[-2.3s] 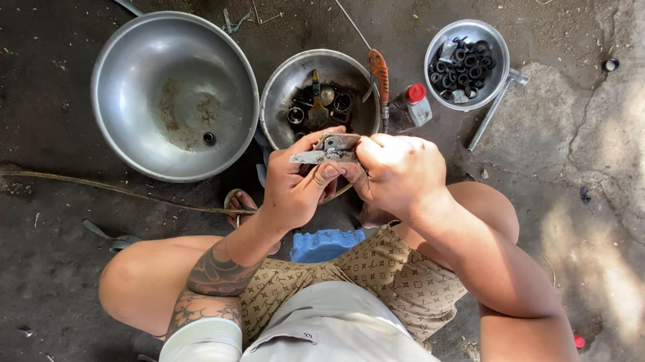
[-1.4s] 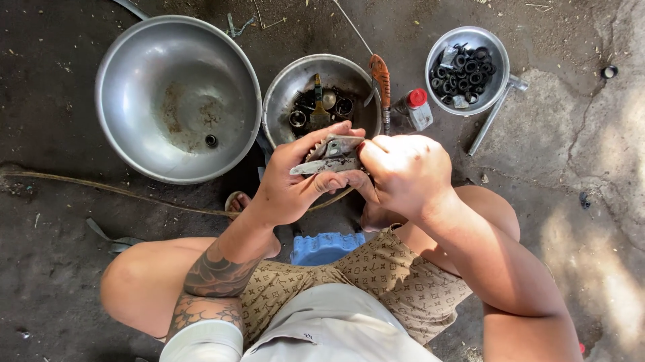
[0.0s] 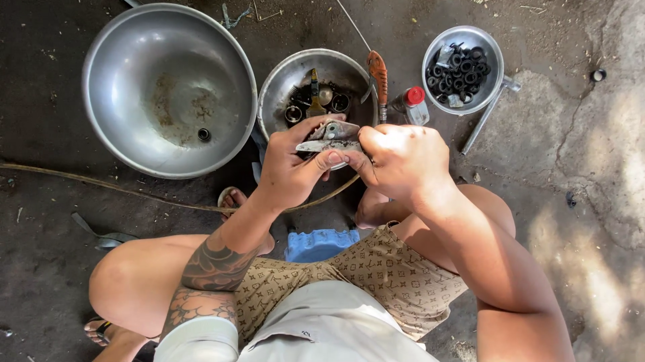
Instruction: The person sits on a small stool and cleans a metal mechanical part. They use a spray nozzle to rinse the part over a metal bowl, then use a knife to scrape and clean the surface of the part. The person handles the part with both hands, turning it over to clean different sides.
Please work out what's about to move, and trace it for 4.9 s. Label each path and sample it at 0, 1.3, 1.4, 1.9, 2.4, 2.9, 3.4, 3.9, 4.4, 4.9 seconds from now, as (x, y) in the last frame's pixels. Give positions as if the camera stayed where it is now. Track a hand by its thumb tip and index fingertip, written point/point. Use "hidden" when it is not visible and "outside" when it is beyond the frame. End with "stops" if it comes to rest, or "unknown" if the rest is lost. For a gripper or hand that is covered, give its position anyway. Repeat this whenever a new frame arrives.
knife with steel blade: (343, 147) (343, 145) (342, 140) (346, 145) (345, 140) (347, 138) (360, 87) (360, 127) (367, 135) (350, 127)
left hand: (342, 151)/(341, 122) (334, 146)/(335, 122) (332, 141)/(337, 122) (353, 157)/(350, 118) (338, 145)/(345, 133) (340, 140)/(345, 116) (346, 142)/(348, 127) (334, 143)/(335, 96) (338, 157)/(341, 100) (326, 144)/(327, 97)
right hand: (347, 155)/(372, 146) (348, 154)/(374, 151) (348, 149)/(375, 147) (348, 154)/(376, 152) (346, 149)/(373, 146) (345, 146)/(373, 143) (364, 103)/(389, 118) (362, 143)/(364, 124) (368, 148)/(361, 128) (361, 140)/(363, 154)

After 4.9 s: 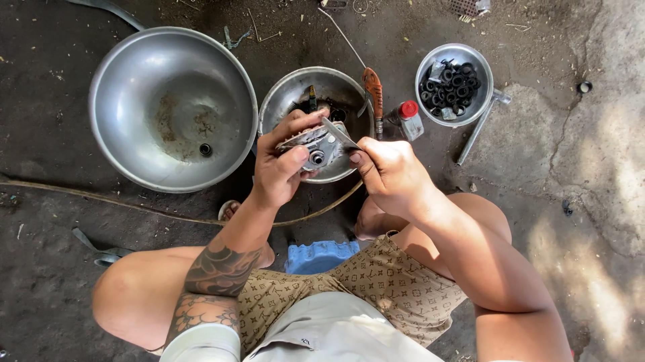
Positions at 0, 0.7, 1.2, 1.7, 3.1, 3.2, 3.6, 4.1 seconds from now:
grey metal pump part with gear: (319, 149) (312, 153) (284, 156) (278, 152) (281, 146) (281, 149) (299, 169) (300, 171)
knife with steel blade: (346, 140) (355, 156) (323, 156) (313, 179) (321, 179) (329, 167) (338, 159) (341, 177)
left hand: (323, 155)/(323, 112) (310, 167)/(309, 137) (273, 129)/(297, 111) (264, 126)/(291, 124) (275, 126)/(297, 119) (269, 129)/(290, 113) (295, 179)/(291, 136) (294, 182)/(288, 141)
right hand: (356, 152)/(358, 165) (376, 160)/(358, 158) (353, 173)/(333, 147) (338, 201)/(321, 169) (344, 200)/(334, 169) (350, 181)/(337, 156) (349, 167)/(336, 168) (355, 184)/(341, 163)

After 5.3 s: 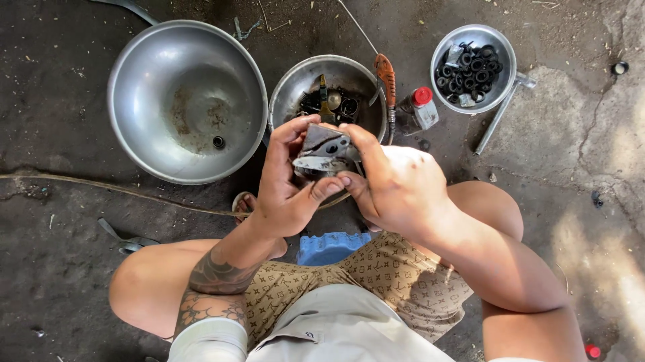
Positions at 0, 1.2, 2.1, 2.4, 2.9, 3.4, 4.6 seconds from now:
grey metal pump part with gear: (326, 151) (323, 157) (300, 151) (308, 158) (301, 174) (288, 150) (286, 145)
knife with steel blade: (334, 164) (324, 167) (330, 147) (307, 171) (301, 187) (293, 162) (286, 158)
left hand: (336, 182)/(312, 122) (325, 175)/(306, 135) (306, 163)/(293, 120) (311, 180)/(303, 129) (304, 196)/(297, 143) (283, 171)/(275, 129) (260, 165)/(289, 133)
right hand: (346, 172)/(351, 126) (340, 178)/(341, 125) (340, 158)/(340, 110) (323, 180)/(328, 112) (304, 198)/(309, 129) (298, 169)/(304, 119) (309, 169)/(328, 165)

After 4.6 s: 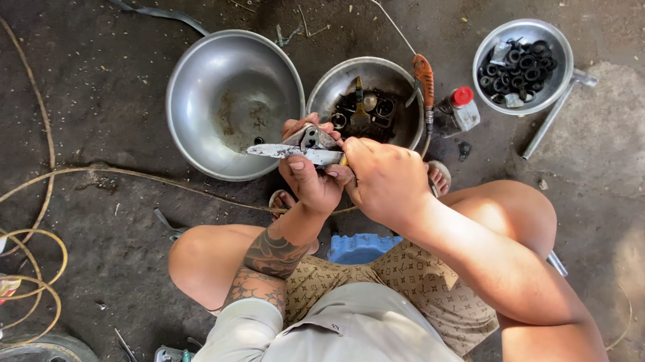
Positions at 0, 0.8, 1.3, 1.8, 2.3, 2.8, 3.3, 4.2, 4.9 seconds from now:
grey metal pump part with gear: (313, 143) (296, 133) (308, 151) (305, 151) (279, 102) (310, 147) (329, 147) (327, 144) (335, 147)
knife with steel blade: (314, 156) (323, 107) (315, 157) (307, 159) (281, 106) (332, 126) (337, 158) (343, 139) (337, 159)
left hand: (289, 160)/(316, 132) (257, 141)/(279, 96) (282, 170)/(301, 117) (283, 166)/(295, 137) (254, 101)/(280, 97) (262, 145)/(301, 105) (335, 166)/(331, 106) (338, 143)/(326, 120) (347, 169)/(335, 124)
right hand: (335, 166)/(354, 163) (339, 131)/(359, 129) (335, 167)/(356, 156) (329, 170)/(350, 164) (302, 127)/(321, 122) (347, 142)/(372, 141) (359, 170)/(380, 163) (365, 153)/(384, 148) (363, 172)/(379, 163)

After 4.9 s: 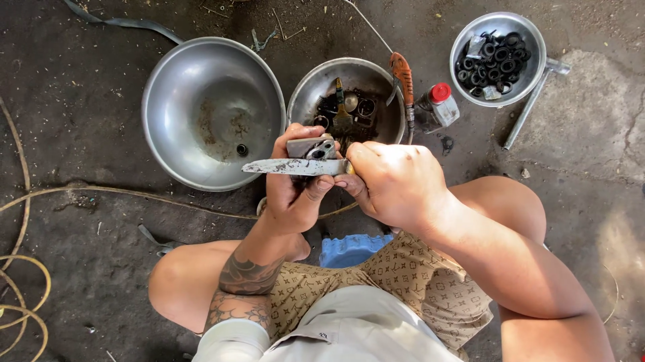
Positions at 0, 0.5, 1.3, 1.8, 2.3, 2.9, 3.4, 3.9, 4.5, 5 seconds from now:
grey metal pump part with gear: (312, 156) (303, 155) (311, 156) (302, 154) (299, 142) (295, 154) (302, 154) (306, 162) (305, 153) (310, 155)
knife with steel blade: (316, 167) (311, 159) (308, 168) (302, 164) (297, 151) (304, 162) (306, 144) (321, 162) (317, 150) (337, 137)
left hand: (326, 178)/(311, 132) (317, 165)/(296, 137) (317, 180)/(309, 136) (309, 168)/(294, 137) (298, 157)/(289, 124) (286, 170)/(280, 137) (284, 155)/(289, 136) (281, 170)/(300, 127) (293, 151)/(307, 127) (293, 160)/(308, 129)
right hand: (343, 179)/(359, 169) (340, 171)/(355, 163) (334, 179)/(353, 170) (327, 173)/(345, 164) (321, 162)/(340, 150) (327, 171)/(346, 163) (323, 154)/(349, 144) (338, 175)/(364, 169) (333, 161)/(359, 153) (353, 159)/(369, 153)

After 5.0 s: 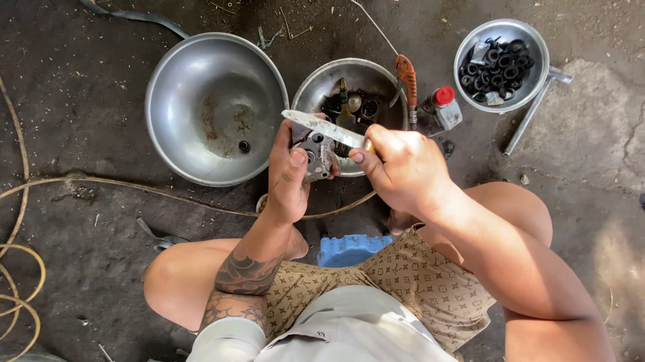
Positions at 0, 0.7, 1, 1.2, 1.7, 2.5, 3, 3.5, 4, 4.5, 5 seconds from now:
grey metal pump part with gear: (313, 150) (323, 171) (324, 176) (325, 178) (316, 154) (258, 170) (238, 174) (242, 179) (240, 187) (244, 177) (247, 169)
knife with steel blade: (341, 134) (344, 159) (345, 171) (346, 174) (359, 129) (333, 187) (334, 194) (331, 195) (311, 204) (304, 191) (323, 172)
left hand: (297, 154)/(313, 124) (342, 173)/(334, 156) (346, 179)/(340, 165) (348, 181)/(342, 167) (299, 165)/(321, 113) (230, 184)/(238, 127) (210, 183)/(203, 150) (221, 205)/(207, 179) (175, 214)/(207, 200) (189, 195)/(213, 182) (195, 181)/(214, 161)
right hand: (355, 156)/(372, 151) (354, 162)/(354, 170) (353, 174)/(366, 183) (354, 176)/(368, 185) (372, 146)/(369, 151) (353, 187)/(366, 204) (355, 198)/(341, 181) (351, 204)/(351, 195) (322, 209)/(330, 220) (316, 195)/(323, 202) (336, 180)/(344, 184)

